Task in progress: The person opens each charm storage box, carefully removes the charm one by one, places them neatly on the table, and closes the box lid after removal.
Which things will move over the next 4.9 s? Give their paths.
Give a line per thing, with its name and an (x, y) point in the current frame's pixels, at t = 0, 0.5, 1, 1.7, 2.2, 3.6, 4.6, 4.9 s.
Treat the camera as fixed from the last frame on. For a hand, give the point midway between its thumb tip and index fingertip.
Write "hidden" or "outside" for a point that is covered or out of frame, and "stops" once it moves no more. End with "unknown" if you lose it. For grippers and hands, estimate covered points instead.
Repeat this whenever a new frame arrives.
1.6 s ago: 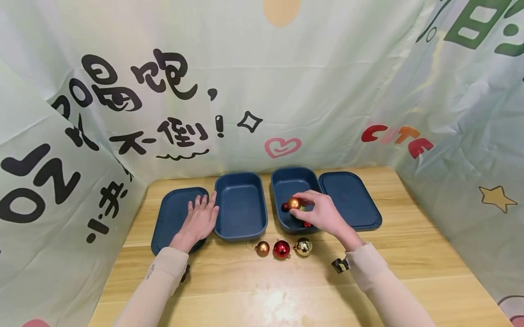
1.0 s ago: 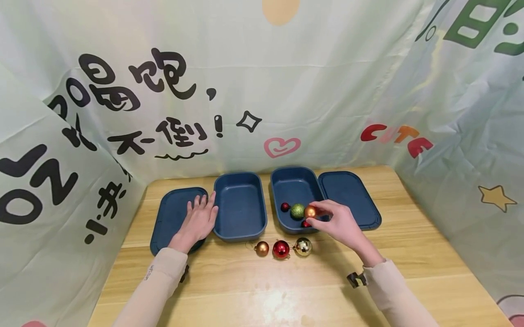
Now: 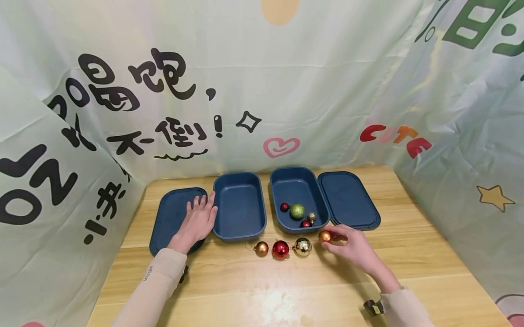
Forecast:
copper-orange ball ornament: (325, 236) (326, 242) (325, 243) (325, 243) (333, 247) stops
right hand: (328, 239) (330, 245) (329, 245) (329, 245) (330, 241) (292, 200) (288, 205) (288, 206)

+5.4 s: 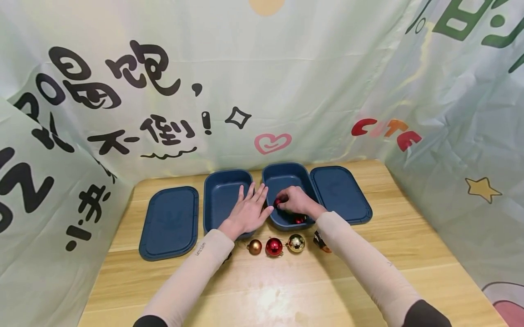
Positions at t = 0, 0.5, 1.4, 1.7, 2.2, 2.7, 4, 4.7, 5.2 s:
small matte burgundy ball ornament: (278, 202) (281, 199) (287, 208) (286, 215) (278, 233) (263, 257) (255, 279) stops
right hand: (281, 203) (284, 200) (290, 209) (290, 218) (281, 236) (266, 260) (257, 283) (257, 284) (264, 262)

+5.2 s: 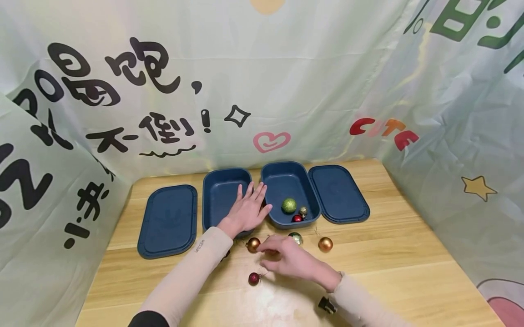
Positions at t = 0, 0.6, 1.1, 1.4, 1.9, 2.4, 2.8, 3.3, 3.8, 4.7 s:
right hand: (263, 260) (283, 224) (290, 211) (294, 205) (295, 202) (293, 203) (290, 204) stops

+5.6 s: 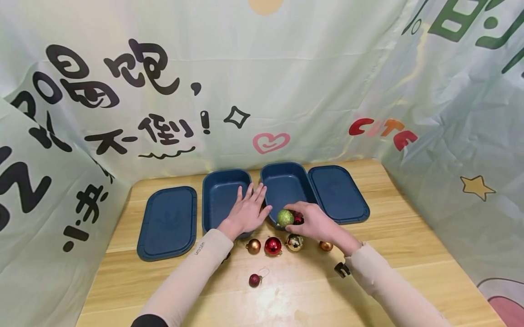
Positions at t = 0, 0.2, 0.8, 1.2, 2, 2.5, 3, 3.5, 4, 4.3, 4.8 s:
green glitter ball ornament: (286, 218) (286, 222) (285, 237) (283, 249) (279, 268) (278, 272) (278, 274) (278, 274) (278, 274) (275, 276) (269, 275)
right hand: (289, 219) (290, 223) (289, 238) (287, 251) (283, 271) (283, 276) (283, 278) (282, 278) (283, 278) (282, 278) (277, 276)

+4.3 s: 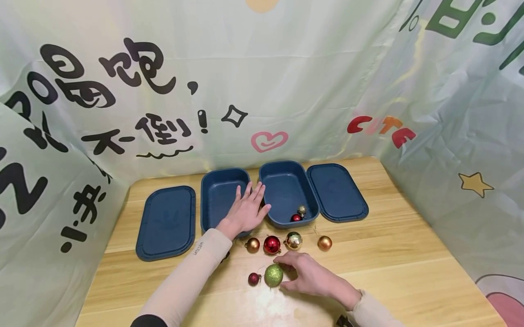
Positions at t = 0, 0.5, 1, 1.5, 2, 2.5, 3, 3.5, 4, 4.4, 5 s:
small gold glitter ball ornament: (301, 210) (301, 210) (301, 210) (300, 210) (299, 209) (298, 209) (294, 209) (292, 207) (291, 204) (292, 202) (294, 209)
right hand: (281, 277) (275, 275) (295, 232) (305, 207) (305, 204) (304, 207) (297, 209) (294, 208) (294, 205) (295, 205) (297, 211)

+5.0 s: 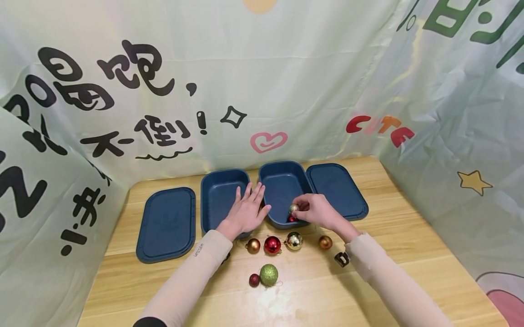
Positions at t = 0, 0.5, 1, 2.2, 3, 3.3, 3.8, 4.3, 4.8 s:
small gold glitter ball ornament: (294, 209) (295, 216) (295, 228) (293, 254) (293, 263) (294, 265) (295, 266) (293, 268) (289, 274)
right hand: (297, 212) (298, 219) (298, 231) (295, 258) (295, 270) (296, 271) (297, 272) (297, 269) (301, 238)

